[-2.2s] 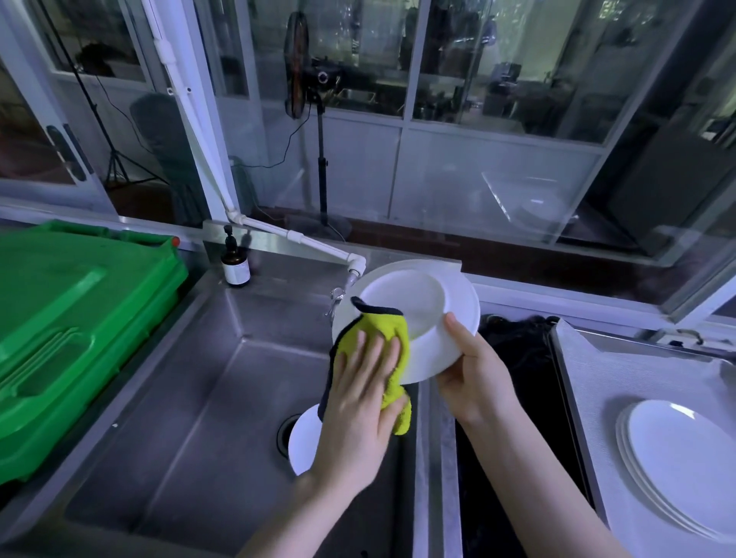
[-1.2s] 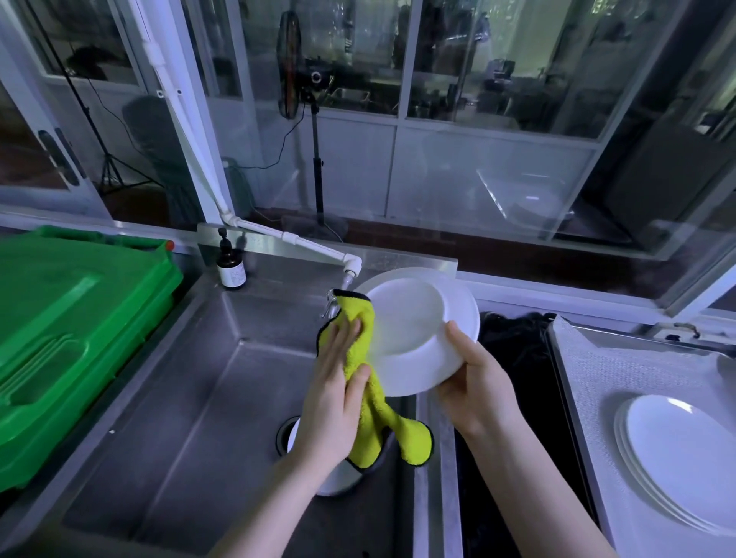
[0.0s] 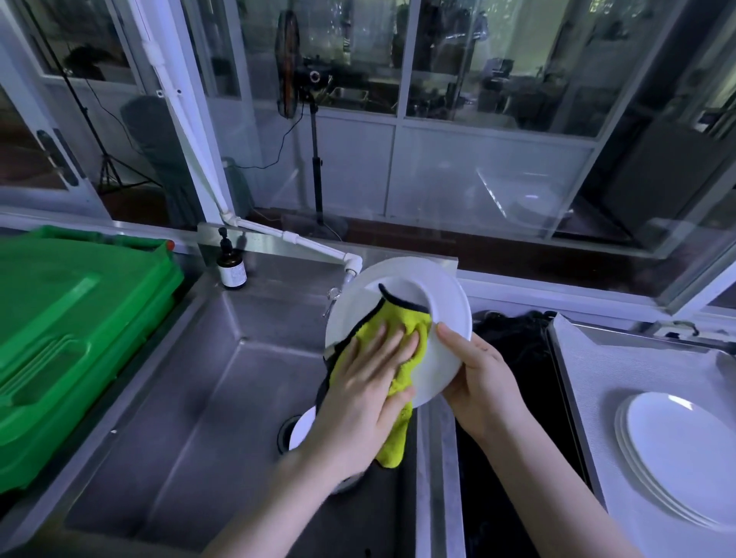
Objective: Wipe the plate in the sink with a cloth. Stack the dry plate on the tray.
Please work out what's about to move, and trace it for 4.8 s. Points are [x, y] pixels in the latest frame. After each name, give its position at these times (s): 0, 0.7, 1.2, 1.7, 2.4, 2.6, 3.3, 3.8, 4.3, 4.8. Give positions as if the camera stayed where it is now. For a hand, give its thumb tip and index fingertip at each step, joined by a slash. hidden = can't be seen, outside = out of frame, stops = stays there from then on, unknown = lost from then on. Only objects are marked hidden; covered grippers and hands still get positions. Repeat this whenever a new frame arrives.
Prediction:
yellow-green cloth with dark edging: [385, 357] [372, 363] [320, 382] [301, 406] [365, 408] [424, 423] [625, 491] [615, 496] [609, 499] [599, 487]
round white plate: [399, 331] [386, 347] [405, 322] [368, 336] [437, 364] [503, 379] [718, 455] [702, 453] stops
left hand: [412, 381]/[415, 331] [406, 354]/[407, 311] [311, 315]/[310, 341] [321, 316]/[327, 333] [389, 355]/[383, 352] [452, 364]/[447, 357] [653, 455]/[653, 421] [644, 455]/[640, 418] [641, 458]/[634, 418] [625, 439]/[607, 408]
right hand: [438, 327]/[417, 323] [423, 341]/[401, 337] [428, 329]/[422, 342] [395, 376]/[366, 352] [507, 380]/[505, 360] [573, 397]/[571, 378] outside outside outside outside

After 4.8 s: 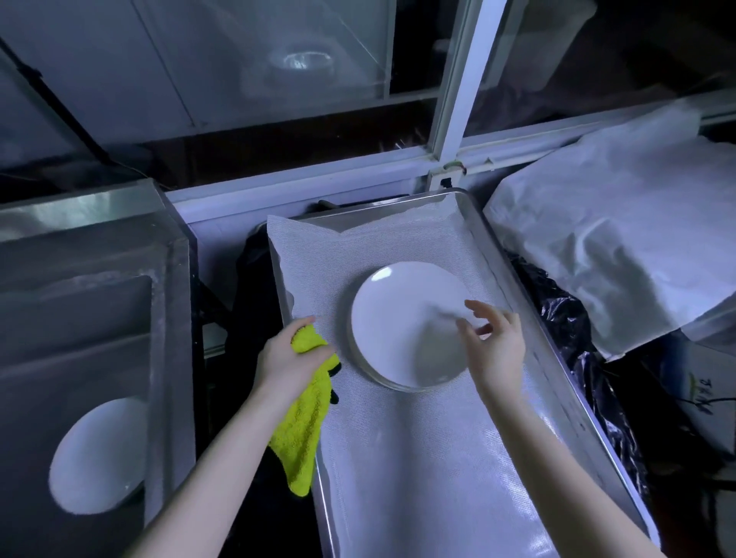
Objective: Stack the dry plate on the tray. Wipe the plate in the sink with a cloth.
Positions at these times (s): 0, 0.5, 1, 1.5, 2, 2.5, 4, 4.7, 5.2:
yellow-green cloth with dark edging: [304, 412] [107, 465] outside [41, 523] [37, 524] outside outside outside outside
round white plate: [100, 456] [100, 456] [100, 456] [94, 451] [107, 451] [23, 447] outside outside outside
left hand: [331, 345]/[318, 315] [108, 395]/[98, 372] outside [39, 481]/[48, 482] [48, 487]/[43, 487] outside outside outside outside
right hand: [462, 321]/[465, 303] [227, 360]/[215, 343] [67, 440]/[75, 412] [122, 441]/[141, 421] [135, 436]/[157, 418] [69, 420]/[79, 401] outside outside outside

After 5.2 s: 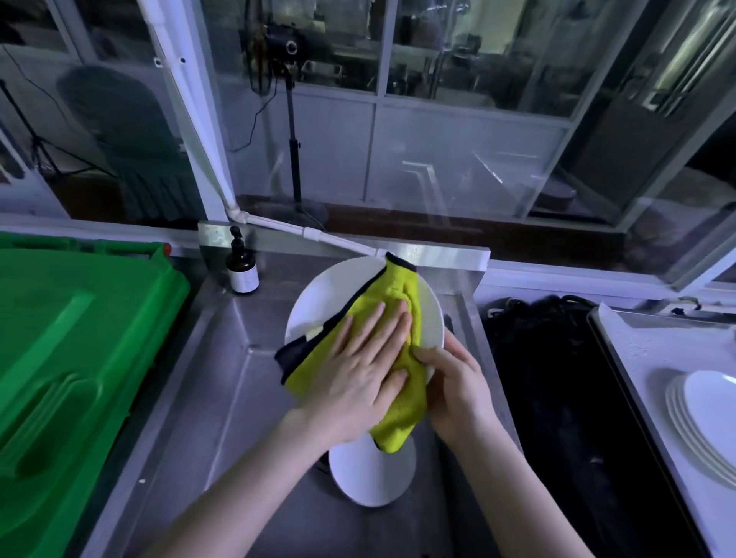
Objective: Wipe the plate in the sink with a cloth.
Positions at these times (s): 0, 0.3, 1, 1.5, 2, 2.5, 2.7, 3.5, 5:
yellow-green cloth with dark edging: [368, 351] [343, 379] [331, 377] [325, 401] [337, 420] [348, 416] [358, 423] [331, 416] [338, 428]
round white plate: [363, 326] [382, 335] [375, 347] [380, 395] [381, 396] [382, 367] [380, 350] [384, 379] [390, 416]
left hand: [403, 369]/[404, 316] [367, 332]/[356, 281] [367, 311]/[349, 252] [388, 343]/[369, 318] [353, 348]/[338, 345] [324, 333]/[325, 346] [323, 346]/[329, 357] [334, 334]/[324, 351] [376, 357]/[369, 346]
right hand: [413, 355]/[403, 319] [426, 351]/[420, 315] [421, 365]/[412, 319] [405, 343]/[385, 327] [416, 346]/[394, 328] [413, 316]/[396, 299] [431, 331]/[427, 315] [422, 311]/[445, 344] [381, 335]/[423, 359]

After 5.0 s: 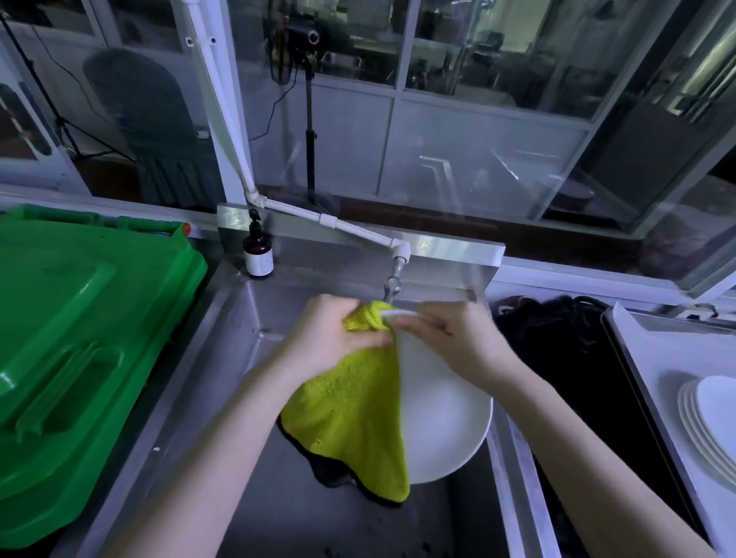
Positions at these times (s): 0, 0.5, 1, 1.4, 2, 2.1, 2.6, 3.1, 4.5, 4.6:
yellow-green cloth with dark edging: [353, 403] [353, 388] [326, 375] [324, 386] [355, 395] [343, 388] [334, 391] [328, 383] [334, 381] [324, 374]
round white plate: [405, 394] [380, 323] [392, 362] [382, 348] [383, 326] [381, 330] [388, 349] [393, 389] [364, 317] [360, 317]
left hand: [392, 337]/[386, 326] [320, 307]/[321, 328] [361, 306]/[351, 313] [328, 303]/[319, 325] [318, 299]/[323, 322] [319, 296]/[319, 318] [338, 306]/[329, 328] [385, 328]/[361, 326] [303, 303]/[305, 320] [300, 295]/[301, 312]
right hand: [399, 315]/[441, 339] [438, 298]/[445, 326] [409, 294]/[449, 327] [422, 289]/[423, 293] [443, 292]/[438, 325] [437, 290]/[435, 305] [427, 286]/[453, 323] [383, 319]/[399, 339] [422, 325]/[427, 308] [407, 364]/[424, 305]

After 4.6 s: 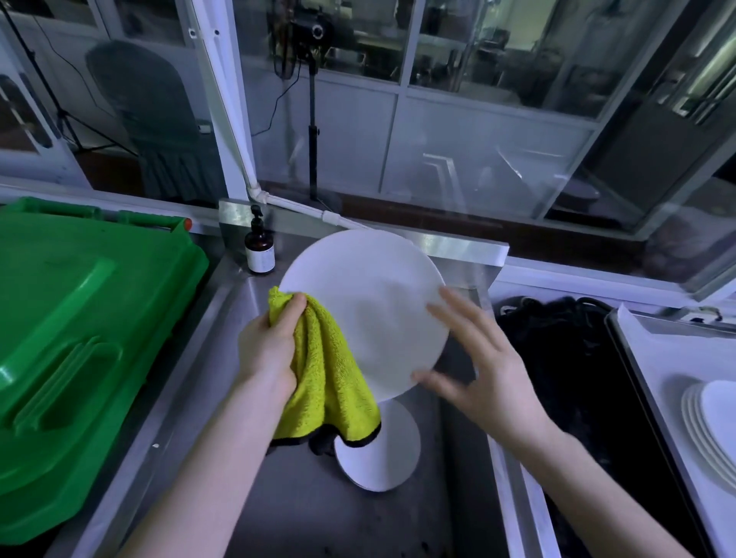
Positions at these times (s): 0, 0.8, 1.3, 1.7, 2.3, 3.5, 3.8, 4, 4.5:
yellow-green cloth with dark edging: [325, 374] [360, 338] [361, 369] [354, 389] [357, 388] [385, 356] [365, 362] [366, 355] [359, 368]
round white plate: [363, 316] [387, 321] [387, 346] [400, 351] [416, 316] [409, 307] [403, 318] [402, 318] [405, 324]
left hand: [303, 293]/[303, 311] [369, 304]/[354, 260] [398, 333]/[404, 287] [355, 321]/[349, 283] [358, 345]/[354, 306] [409, 336]/[403, 308] [396, 313]/[392, 274] [411, 331]/[414, 292] [365, 298]/[360, 263]
right hand: [411, 366]/[429, 306] [392, 334]/[392, 353] [406, 339]/[400, 350] [437, 345]/[419, 348] [470, 315]/[448, 310] [449, 307]/[428, 306] [439, 317]/[420, 316] [448, 301]/[426, 304] [443, 312]/[422, 317]

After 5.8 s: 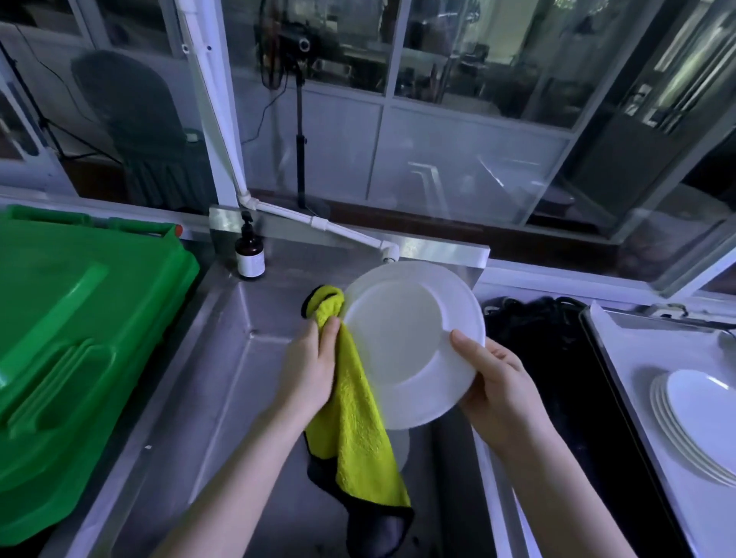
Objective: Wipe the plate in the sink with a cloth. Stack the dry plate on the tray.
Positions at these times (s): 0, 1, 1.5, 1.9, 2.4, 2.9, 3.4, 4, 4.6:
yellow-green cloth with dark edging: [348, 414] [505, 427] [652, 454] [699, 459] [668, 461] [658, 467] [659, 439] [470, 407] [336, 472]
round white plate: [404, 343] [554, 373] [676, 418] [735, 435] [706, 426] [697, 428] [702, 425] [702, 425] hidden
round white plate: [396, 449] [396, 449] [396, 449] [396, 449] [396, 449] [396, 449] [396, 449] [396, 449] [367, 431]
left hand: [333, 321]/[332, 338] [530, 358]/[523, 356] [661, 394]/[666, 395] [714, 425]/outside [681, 416]/[689, 405] [677, 418]/[666, 399] [655, 386]/[655, 380] [485, 402]/[443, 364] [335, 435]/[334, 445]
right hand: [452, 335]/[432, 333] [612, 428]/[604, 394] outside outside outside outside [725, 419]/[726, 415] [472, 381]/[469, 374] [398, 427]/[401, 424]

